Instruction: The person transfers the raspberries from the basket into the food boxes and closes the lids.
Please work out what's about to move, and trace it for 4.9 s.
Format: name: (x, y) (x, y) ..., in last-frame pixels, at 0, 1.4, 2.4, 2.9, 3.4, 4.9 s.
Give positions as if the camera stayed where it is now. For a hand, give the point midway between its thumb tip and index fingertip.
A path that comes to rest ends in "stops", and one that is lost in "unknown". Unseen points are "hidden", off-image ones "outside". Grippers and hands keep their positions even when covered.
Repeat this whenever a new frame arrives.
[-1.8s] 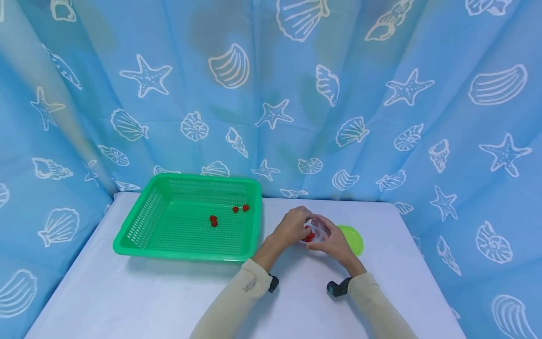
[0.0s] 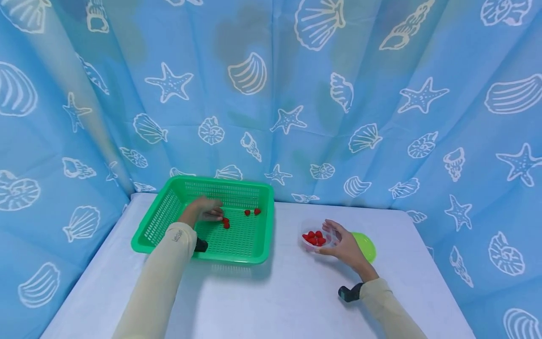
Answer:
red raspberry: (225, 220) (224, 206) (243, 192) (259, 211) (283, 220) (313, 235)
clear round food box: (316, 235) (315, 236) (315, 236) (315, 237) (315, 236) (326, 242)
left hand: (229, 203) (233, 203) (249, 191) (266, 211) (288, 219) (320, 234)

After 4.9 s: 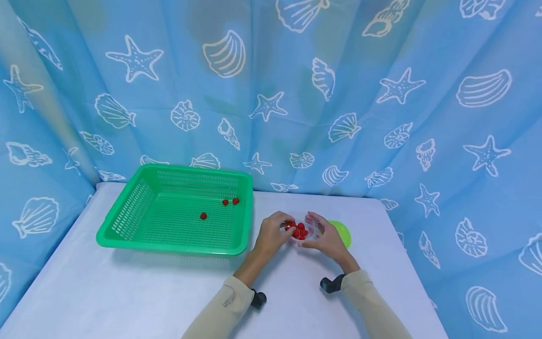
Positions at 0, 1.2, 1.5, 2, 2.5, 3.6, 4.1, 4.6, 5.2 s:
left hand: (299, 222) (304, 222) (304, 225) (306, 226) (306, 213) (240, 177) (238, 191) (239, 194) (244, 203)

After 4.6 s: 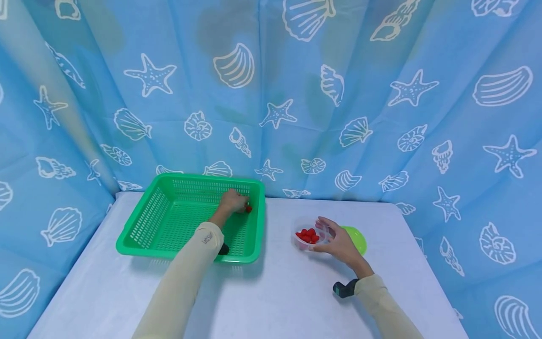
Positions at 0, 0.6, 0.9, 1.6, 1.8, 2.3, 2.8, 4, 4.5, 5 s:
red raspberry: (248, 209) (249, 210) (249, 211) (249, 211) (249, 211) (250, 212) (255, 202) (275, 194) (296, 199) (307, 219)
left hand: (251, 201) (256, 210) (256, 209) (255, 209) (255, 208) (256, 208) (261, 200) (281, 193) (300, 198) (313, 218)

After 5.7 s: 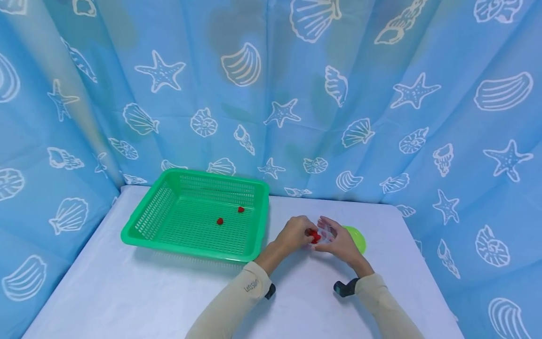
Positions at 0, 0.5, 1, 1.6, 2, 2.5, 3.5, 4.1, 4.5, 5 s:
red raspberry: (240, 209) (240, 209) (240, 209) (240, 209) (240, 209) (240, 209) (240, 209) (243, 212) (246, 213) (251, 200)
left hand: (318, 231) (320, 236) (319, 237) (320, 234) (318, 212) (268, 179) (244, 202) (250, 208) (253, 211) (257, 200)

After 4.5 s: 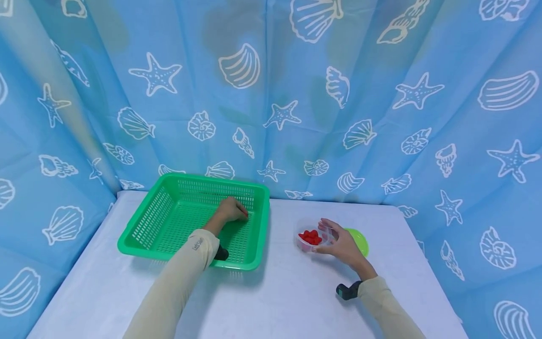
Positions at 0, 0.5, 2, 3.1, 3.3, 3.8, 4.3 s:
red raspberry: (246, 218) (251, 204) (297, 195) (315, 231) stops
left hand: (253, 215) (257, 204) (302, 196) (317, 225) (317, 227) (318, 232) (317, 233)

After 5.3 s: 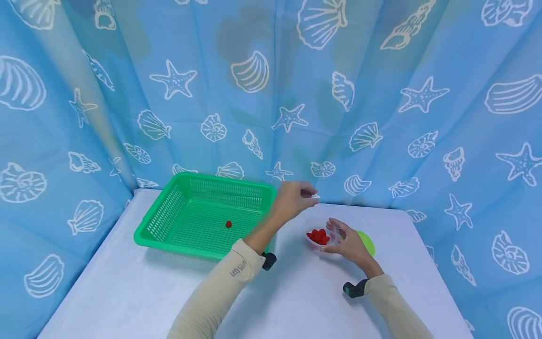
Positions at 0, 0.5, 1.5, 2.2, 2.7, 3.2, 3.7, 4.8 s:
red raspberry: (229, 224) (229, 224) (229, 224) (232, 217) (235, 209) (249, 191) (265, 185) (313, 219)
left hand: (319, 196) (265, 179) (239, 220) (238, 214) (241, 208) (257, 192) (272, 187) (318, 216)

